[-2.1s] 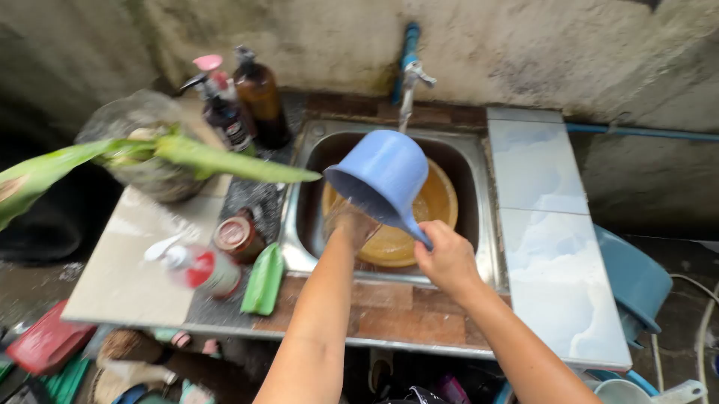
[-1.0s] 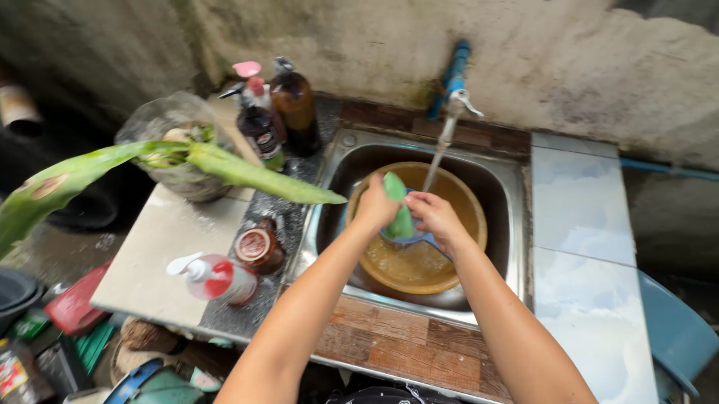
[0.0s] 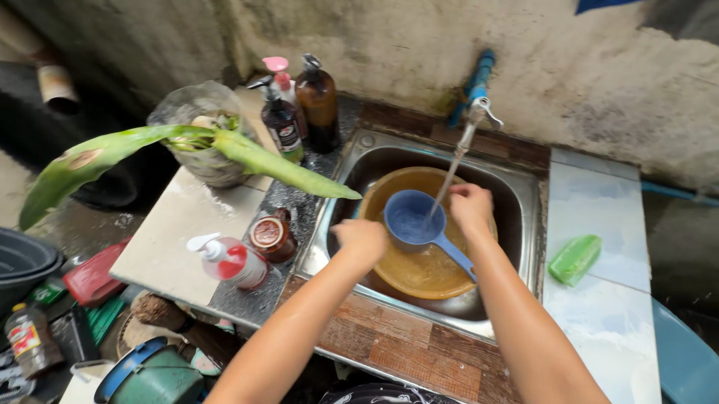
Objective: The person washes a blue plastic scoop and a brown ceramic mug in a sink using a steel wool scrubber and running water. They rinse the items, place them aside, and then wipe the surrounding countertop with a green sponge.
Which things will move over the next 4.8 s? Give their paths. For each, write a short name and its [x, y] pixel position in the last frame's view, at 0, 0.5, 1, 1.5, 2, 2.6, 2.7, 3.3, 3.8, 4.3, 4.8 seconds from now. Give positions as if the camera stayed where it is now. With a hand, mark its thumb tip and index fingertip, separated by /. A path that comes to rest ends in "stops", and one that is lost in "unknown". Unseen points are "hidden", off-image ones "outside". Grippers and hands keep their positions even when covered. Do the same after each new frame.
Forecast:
brown ceramic mug: [273, 236] [266, 244] [432, 206] [458, 210] [415, 191] [431, 193] [424, 194] [417, 197] [462, 183] [441, 191] [441, 191]
left hand: [369, 237]/[365, 231] [310, 240]/[298, 219] [438, 191]/[426, 185] [450, 190]/[444, 188] [408, 183]/[426, 198] [416, 189]/[424, 197] [417, 186]/[425, 198] [403, 189]/[418, 207] [439, 180]/[450, 189] [433, 182]/[433, 184] [422, 184]/[430, 192]
right hand: [460, 200]/[459, 189] [443, 182]/[442, 170] [447, 195]/[429, 201] [463, 204]/[448, 200] [421, 185]/[423, 193] [431, 182]/[422, 193] [423, 201]/[418, 203] [417, 209]/[419, 203] [447, 210]/[459, 207] [447, 189]/[447, 186] [446, 209]/[450, 204]

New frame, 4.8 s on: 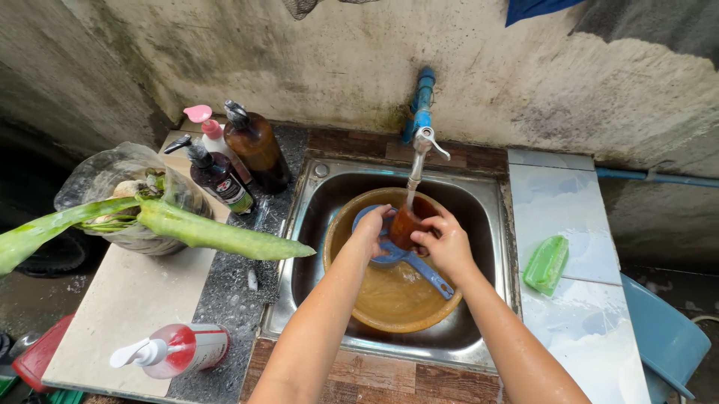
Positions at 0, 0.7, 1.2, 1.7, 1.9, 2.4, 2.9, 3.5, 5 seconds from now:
brown ceramic mug: [409, 224] [524, 188] [550, 197] [544, 207] [544, 207] [544, 207] [560, 196] [544, 194] [556, 205]
steel wool scrubber: hidden hidden hidden hidden hidden [330, 249] [428, 255] [432, 276] [563, 193]
clear and white toothbrush: hidden hidden hidden hidden hidden hidden [434, 292] [485, 294] [411, 253]
left hand: [389, 206]/[398, 212] [400, 221]/[407, 223] [455, 139]/[418, 136] [433, 206]/[390, 181] [333, 280]/[322, 270] [335, 267]/[317, 256] [427, 282]/[427, 272] [428, 316]/[438, 292] [400, 251]/[400, 235]
right hand: [417, 233]/[421, 226] [530, 203]/[516, 198] [557, 214]/[529, 210] [430, 189]/[422, 194] [410, 201]/[405, 203] [380, 240]/[383, 239] [538, 204]/[545, 215] [555, 213]/[556, 204] [409, 240]/[405, 242]

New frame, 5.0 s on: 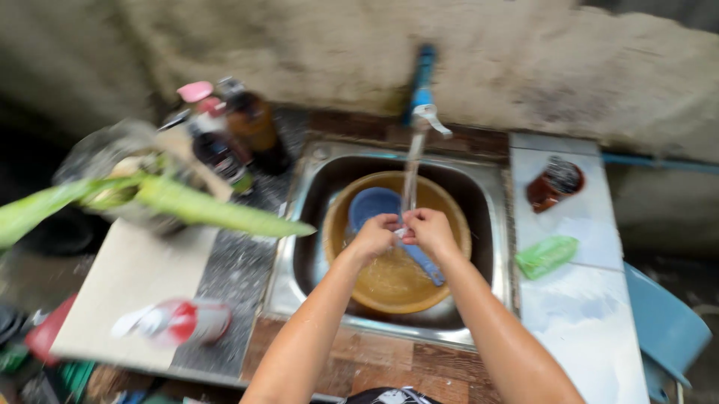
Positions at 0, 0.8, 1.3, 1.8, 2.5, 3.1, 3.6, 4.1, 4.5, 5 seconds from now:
clear and white toothbrush: [401, 232] [331, 293] [507, 297] [537, 295] stops
clear pump bottle of red soap: [187, 322] [231, 288] [419, 195] [410, 201] [396, 198] [443, 136] [441, 110] stops
large amber pump bottle: [257, 130] [257, 130] [257, 130] [257, 130] [257, 130] [257, 130] [234, 124] [327, 168] [389, 202] [383, 220]
metal faucet lever: [434, 121] [434, 121] [434, 121] [434, 121] [434, 121] [418, 124] [422, 131] [419, 122] [417, 128] [423, 128]
left hand: [397, 233]/[398, 217] [390, 279]/[387, 273] [490, 299]/[491, 296] [387, 203]/[385, 202] [382, 166]/[394, 179] [427, 140]/[416, 139] [268, 101]/[202, 97] [325, 155]/[313, 137] [392, 185]/[386, 164] [396, 206]/[394, 188]
right hand: [406, 222]/[402, 224] [226, 318]/[224, 277] [408, 189]/[446, 180] [399, 213]/[422, 182] [386, 216]/[403, 182] [434, 139]/[458, 122] [443, 136]/[446, 130] [410, 123]/[420, 104] [409, 139]/[420, 108] [384, 218]/[387, 193]

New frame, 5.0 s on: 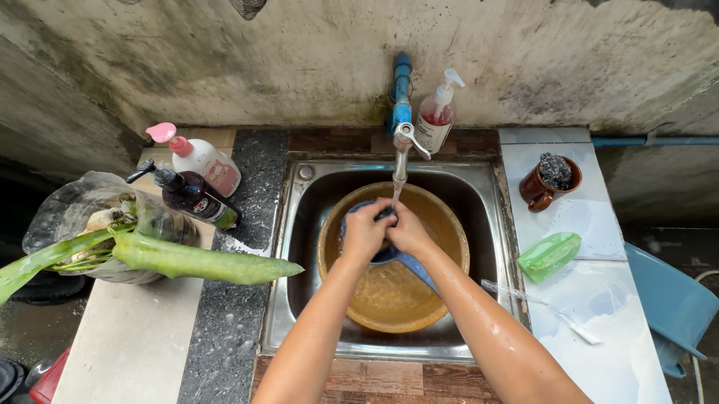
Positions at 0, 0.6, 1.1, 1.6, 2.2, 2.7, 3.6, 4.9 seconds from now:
left hand: [395, 219]/[391, 200] [388, 220]/[392, 223] [391, 220]/[393, 225] [390, 223]/[390, 229] [384, 206]/[389, 210] [389, 213]/[382, 207] [371, 200]/[378, 191] [392, 229]/[374, 209]
right hand: [382, 230]/[383, 203] [398, 238]/[396, 218] [397, 227]/[405, 227] [394, 221]/[401, 227] [396, 209]/[392, 219] [390, 225]/[396, 215] [378, 219]/[384, 213] [424, 240]/[427, 231]

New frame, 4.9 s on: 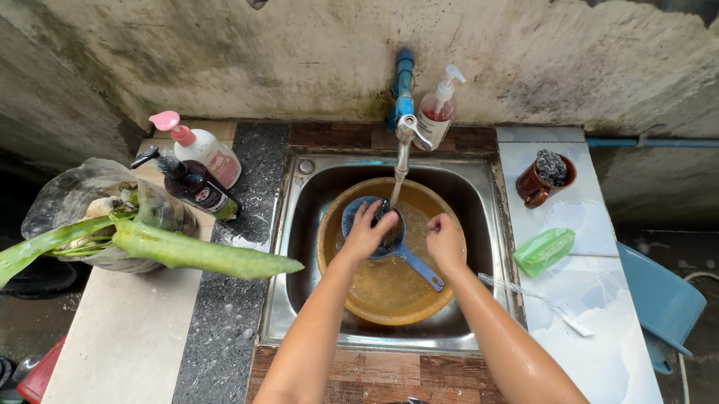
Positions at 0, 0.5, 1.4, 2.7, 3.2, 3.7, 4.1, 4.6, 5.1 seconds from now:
large amber pump bottle: [388, 227] [399, 223] [390, 227] [400, 219] [420, 213] [389, 239] [393, 255] [388, 253] [385, 247]
left hand: [392, 224]/[374, 204] [402, 217]/[404, 197] [393, 215]/[388, 200] [392, 191]/[387, 200] [404, 195]/[406, 201] [405, 243]/[379, 217] [405, 253]/[389, 237] [369, 234]/[400, 245] [369, 225]/[397, 237]
right hand: [423, 236]/[426, 226] [400, 207]/[402, 203] [398, 216]/[397, 205] [392, 209]/[395, 199] [452, 180]/[446, 181] [386, 183]/[391, 186] [386, 193]/[386, 197] [382, 186]/[377, 193] [386, 211]/[385, 224]

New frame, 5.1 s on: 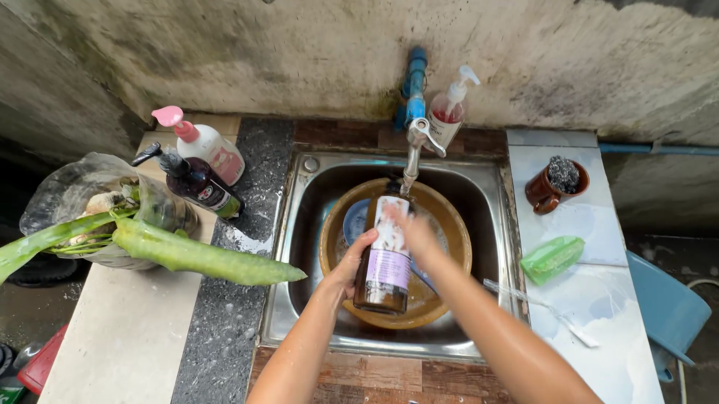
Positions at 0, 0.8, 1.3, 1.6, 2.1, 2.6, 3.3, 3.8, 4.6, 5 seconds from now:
large amber pump bottle: [386, 252] [348, 171] [361, 105] stops
dark pump bottle with green label: [202, 186] [202, 186] [202, 186] [202, 186] [201, 185] [364, 253] [368, 261] [346, 264] [356, 257] [366, 249]
left hand: [371, 229]/[399, 242] [368, 181]/[339, 154] [360, 136]/[338, 90] [313, 181]/[280, 185] [243, 185]/[186, 194] [377, 278]/[346, 239] [371, 287]/[353, 253] [346, 288]/[361, 257] [349, 282]/[363, 239] [346, 272]/[370, 228]
right hand: [388, 216]/[387, 228] [385, 229]/[387, 219] [380, 233]/[380, 222] [382, 211]/[384, 197] [375, 196]/[370, 187] [382, 209]/[388, 208] [384, 223]/[389, 225] [402, 233]/[393, 227] [397, 224]/[396, 224] [404, 240]/[397, 235]

